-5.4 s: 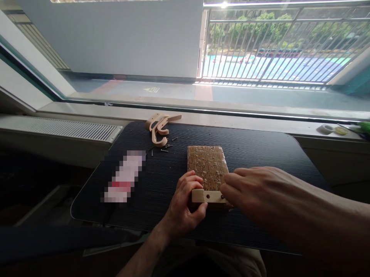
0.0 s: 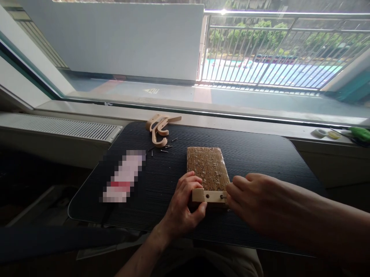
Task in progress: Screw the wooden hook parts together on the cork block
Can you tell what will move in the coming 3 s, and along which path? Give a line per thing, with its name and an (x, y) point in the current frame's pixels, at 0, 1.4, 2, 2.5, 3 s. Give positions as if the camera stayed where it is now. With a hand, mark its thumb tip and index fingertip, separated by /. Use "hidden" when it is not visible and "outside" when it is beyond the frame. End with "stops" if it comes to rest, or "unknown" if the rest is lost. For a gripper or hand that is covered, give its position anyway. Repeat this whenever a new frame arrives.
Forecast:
right hand: (242, 205)/(244, 209) (244, 199)/(246, 208) (239, 199)/(238, 205) (237, 194)/(241, 200) (237, 205)/(235, 209)

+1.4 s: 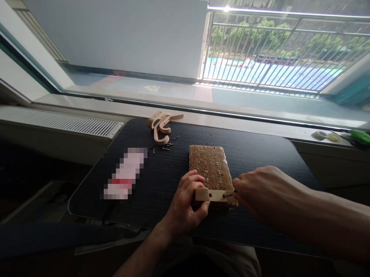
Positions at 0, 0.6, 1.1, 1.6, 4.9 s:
right hand: (248, 199)/(250, 207) (243, 199)/(242, 205) (241, 193)/(245, 200) (241, 205)/(239, 209) unknown

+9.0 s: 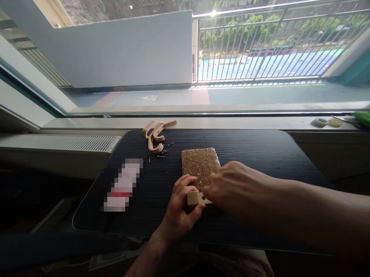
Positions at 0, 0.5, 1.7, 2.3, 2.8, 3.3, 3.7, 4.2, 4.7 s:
black-handled screwdriver: (232, 191) (224, 189) (224, 191) (223, 192) (222, 192) (218, 194) (214, 196) (213, 196) (223, 195)
wooden hook with two holes: (202, 199) (211, 198) (211, 199) (208, 198) (210, 199) stops
left hand: (200, 204)/(199, 193) (200, 204)/(199, 194) (199, 204)/(199, 195) (199, 205)/(198, 194) (198, 204)/(196, 184) (211, 201)/(207, 201) stops
right hand: (219, 199)/(220, 208) (224, 186)/(226, 187) (227, 172)/(219, 177) (223, 197)/(222, 206) (230, 194)/(225, 193) (229, 196)/(230, 209) (224, 189)/(223, 193) (219, 189)/(221, 206) (236, 195)/(232, 204)

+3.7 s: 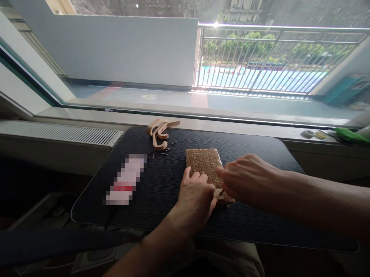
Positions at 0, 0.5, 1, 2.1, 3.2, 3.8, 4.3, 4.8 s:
black-handled screwdriver: (223, 190) (224, 189) (231, 189) hidden (255, 183) (253, 188) (244, 188) (236, 189)
left hand: (217, 198)/(214, 196) (216, 197)/(212, 198) (217, 195)/(212, 196) (215, 197)/(212, 195) (204, 204)/(208, 181) (207, 202)/(206, 185) (206, 201)/(206, 188) (205, 200)/(205, 188)
right hand: (232, 184)/(232, 188) (229, 183)/(231, 198) (244, 189)/(240, 197) (231, 187)/(233, 200) (251, 188)/(246, 187) (262, 192)/(252, 187) (255, 191)/(244, 189) (235, 185)/(232, 195)

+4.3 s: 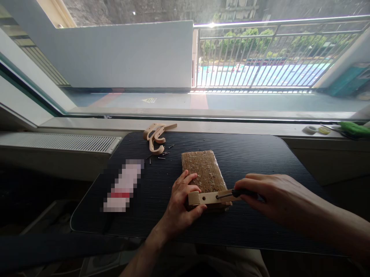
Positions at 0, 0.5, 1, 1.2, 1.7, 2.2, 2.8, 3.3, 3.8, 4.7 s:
black-handled screwdriver: (238, 192) (228, 193) (217, 195) (216, 195) (219, 195) (224, 194) (224, 189) (223, 174) (218, 172) (236, 188)
right hand: (248, 195)/(237, 193) (227, 190)/(224, 200) (226, 191)/(222, 199) (220, 190)/(220, 203) (223, 193)/(221, 199) (240, 189)/(241, 200) (229, 185)/(236, 192) (238, 176)/(228, 173) (231, 175)/(224, 173) (244, 187)/(241, 186)

